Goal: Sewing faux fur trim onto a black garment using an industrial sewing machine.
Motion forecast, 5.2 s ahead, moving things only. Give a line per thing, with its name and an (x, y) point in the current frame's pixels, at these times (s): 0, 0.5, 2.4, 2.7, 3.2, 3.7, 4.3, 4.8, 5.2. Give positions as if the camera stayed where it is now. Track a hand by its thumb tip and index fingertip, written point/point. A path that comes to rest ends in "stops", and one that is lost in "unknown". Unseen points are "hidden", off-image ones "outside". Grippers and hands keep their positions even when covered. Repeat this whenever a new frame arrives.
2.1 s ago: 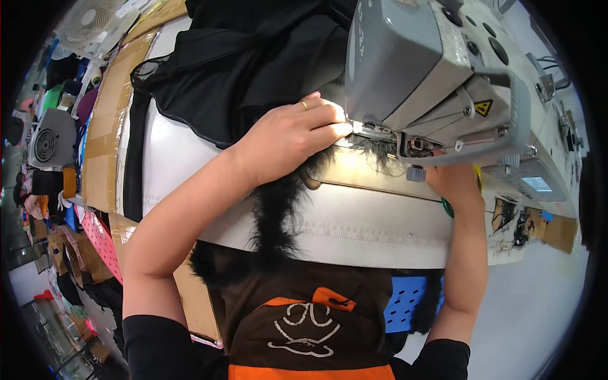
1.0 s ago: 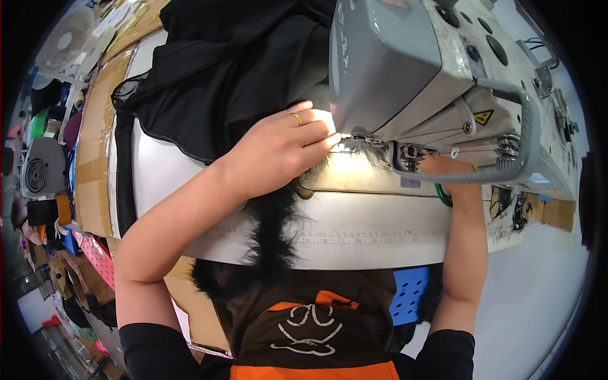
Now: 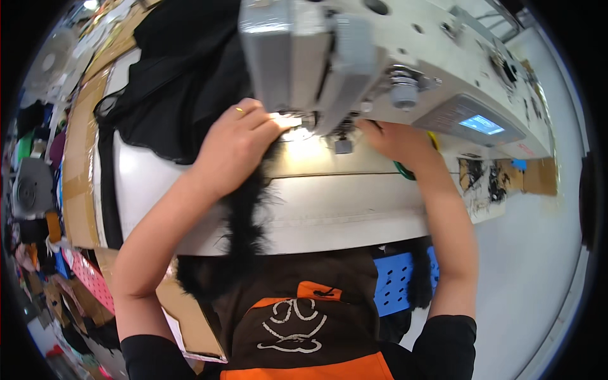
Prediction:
black garment: (190, 84) (201, 86) (201, 83) (202, 85) (202, 85) (198, 86) (195, 82) (191, 81) (198, 70)
black faux fur trim strip: (244, 209) (260, 219) (247, 211) (248, 210) (250, 211) (250, 211) (244, 220) (241, 217) (245, 221)
left hand: (267, 139)/(278, 130) (267, 146)/(273, 134) (268, 140)/(285, 130) (274, 143)/(284, 133) (276, 143)/(279, 136) (276, 139)/(278, 133) (278, 144)/(287, 131) (278, 142)/(279, 130) (290, 146)/(282, 131)
right hand: (354, 125)/(358, 109) (332, 137)/(324, 122) (365, 145)/(354, 136) (371, 146)/(377, 144) (375, 135)/(376, 125) (363, 124)/(370, 118) (343, 144)/(343, 138) (342, 147)/(342, 144) (353, 139)/(342, 129)

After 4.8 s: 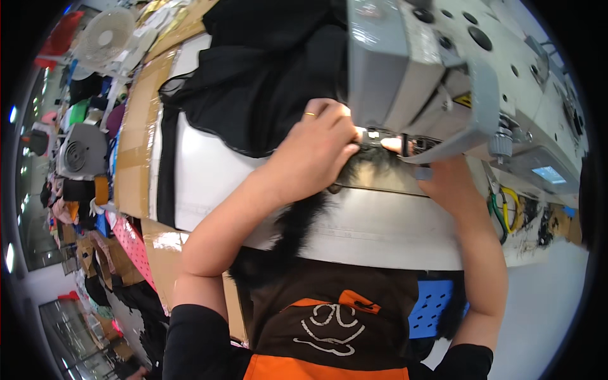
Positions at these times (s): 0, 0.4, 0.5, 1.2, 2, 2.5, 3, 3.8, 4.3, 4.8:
black garment: (266, 74) (272, 63) (272, 62) (273, 61) (273, 79) (273, 77) stops
black faux fur trim strip: (300, 217) (302, 220) (301, 218) (295, 213) (284, 229) (269, 223) (269, 230) (268, 219) stops
left hand: (351, 149)/(353, 137) (361, 154)/(356, 138) (364, 155)/(353, 136) (355, 150)/(357, 140) (350, 155)/(369, 140) (341, 153)/(358, 146) (346, 160)/(355, 150) (349, 158)/(356, 147) (344, 158)/(347, 152) (342, 158)/(346, 150)
right hand: (411, 163)/(412, 161) (421, 156)/(413, 144) (421, 155)/(414, 142) (420, 150)/(416, 139) (420, 157)/(427, 156) (424, 163)/(418, 158) (427, 168)/(419, 161) (434, 171)/(437, 175) (435, 167)/(438, 170) (434, 166)/(435, 165)

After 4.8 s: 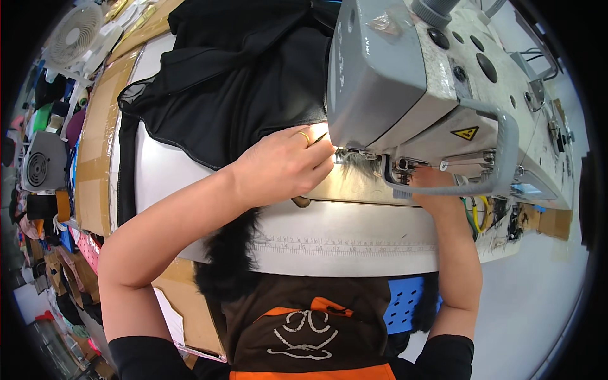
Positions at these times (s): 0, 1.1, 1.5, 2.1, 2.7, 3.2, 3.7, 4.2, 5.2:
black garment: (239, 78) (231, 75) (230, 79) (226, 82) (225, 83) (236, 80) (239, 79) (239, 77) (239, 74)
black faux fur trim strip: (235, 233) (238, 242) (235, 254) (232, 248) (229, 250) (232, 243) (238, 226) (240, 226) (239, 218)
left hand: (308, 168)/(311, 160) (313, 165)/(321, 153) (315, 178)/(329, 160) (296, 166)/(309, 152) (299, 178)/(310, 166) (303, 168)/(314, 157) (311, 158)/(315, 154) (315, 159)/(322, 152) (311, 158)/(320, 154)
right hand: (401, 172)/(402, 171) (395, 167)/(396, 158) (376, 182)/(364, 164) (385, 172)/(352, 159) (383, 171)/(354, 159) (390, 166)/(382, 159) (397, 163)/(392, 150) (397, 160)/(397, 153) (410, 149)/(412, 146)

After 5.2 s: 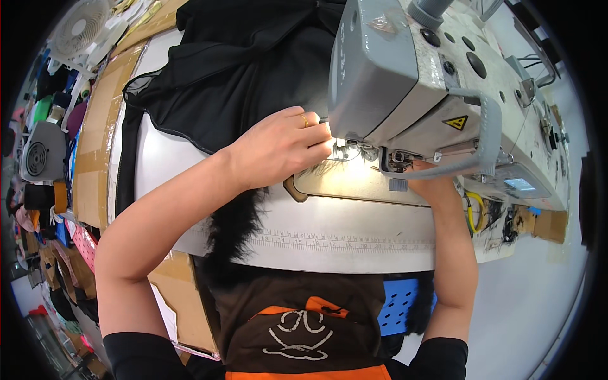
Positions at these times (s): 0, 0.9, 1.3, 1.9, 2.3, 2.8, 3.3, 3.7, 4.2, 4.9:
black faux fur trim strip: (237, 214) (240, 235) (246, 225) (251, 223) (250, 222) (254, 222) (263, 214) stops
left hand: (310, 156)/(319, 151) (306, 175)/(315, 165) (303, 167)/(308, 158) (300, 160)/(307, 152) (301, 170)/(311, 161) (304, 171)/(310, 165) (311, 158)/(316, 153) (309, 153)/(314, 149) (311, 158)/(321, 150) (309, 154)/(313, 150)
right hand: (407, 150)/(409, 147) (400, 181)/(391, 167) (369, 180)/(364, 163) (383, 174)/(384, 171) (386, 171)/(357, 160) (392, 171)/(378, 162) (399, 170)/(402, 167) (396, 173)/(406, 172) (402, 163)/(408, 165) (402, 165)/(408, 168)

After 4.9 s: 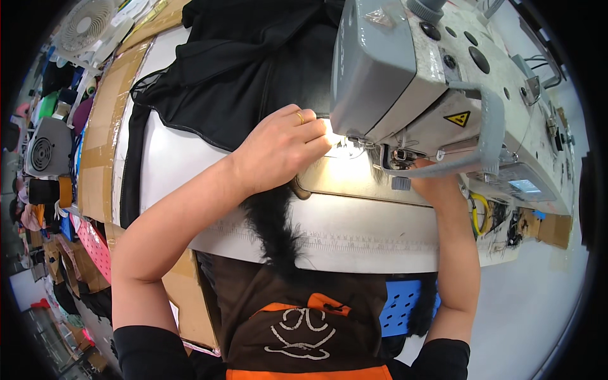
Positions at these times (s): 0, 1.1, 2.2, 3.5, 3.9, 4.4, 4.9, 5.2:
black faux fur trim strip: (268, 207) (281, 208) (294, 207) (301, 201) (305, 202) (306, 201) (307, 200) (303, 204)
left hand: (314, 153)/(317, 149) (291, 166)/(305, 153) (302, 157)/(309, 154) (308, 154)/(311, 152) (316, 151)/(318, 151) (316, 150)/(315, 151) (312, 147)/(315, 146) (318, 145)/(324, 133)
right hand: (407, 165)/(413, 168) (386, 171)/(360, 157) (402, 168)/(408, 169) (406, 166)/(391, 154) (408, 172)/(413, 174) (415, 170)/(419, 178) (412, 166)/(418, 172) (404, 159)/(406, 158)

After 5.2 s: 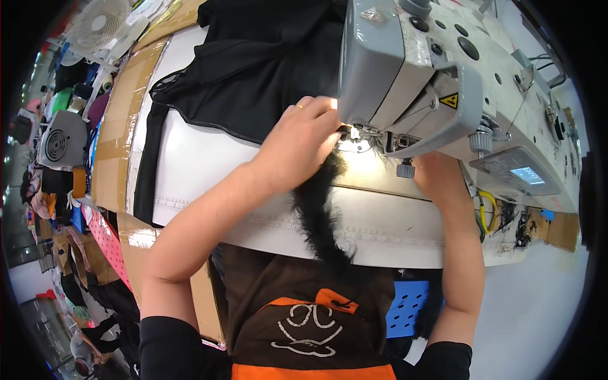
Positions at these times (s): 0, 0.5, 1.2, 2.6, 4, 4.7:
black garment: (261, 66) (263, 69) (259, 66) (255, 78) (259, 72) (254, 75)
black faux fur trim strip: (313, 198) (317, 214) (308, 207) (234, 161) (211, 179) (332, 169)
left hand: (329, 140)/(335, 128) (320, 162)/(337, 138) (302, 144)/(319, 122) (75, 167)/(62, 154) (312, 166)/(330, 147) (316, 163)/(331, 150)
right hand: (413, 156)/(415, 155) (380, 170)/(363, 153) (387, 166)/(359, 149) (381, 166)/(359, 152) (400, 179)/(397, 175) (405, 172)/(394, 156)

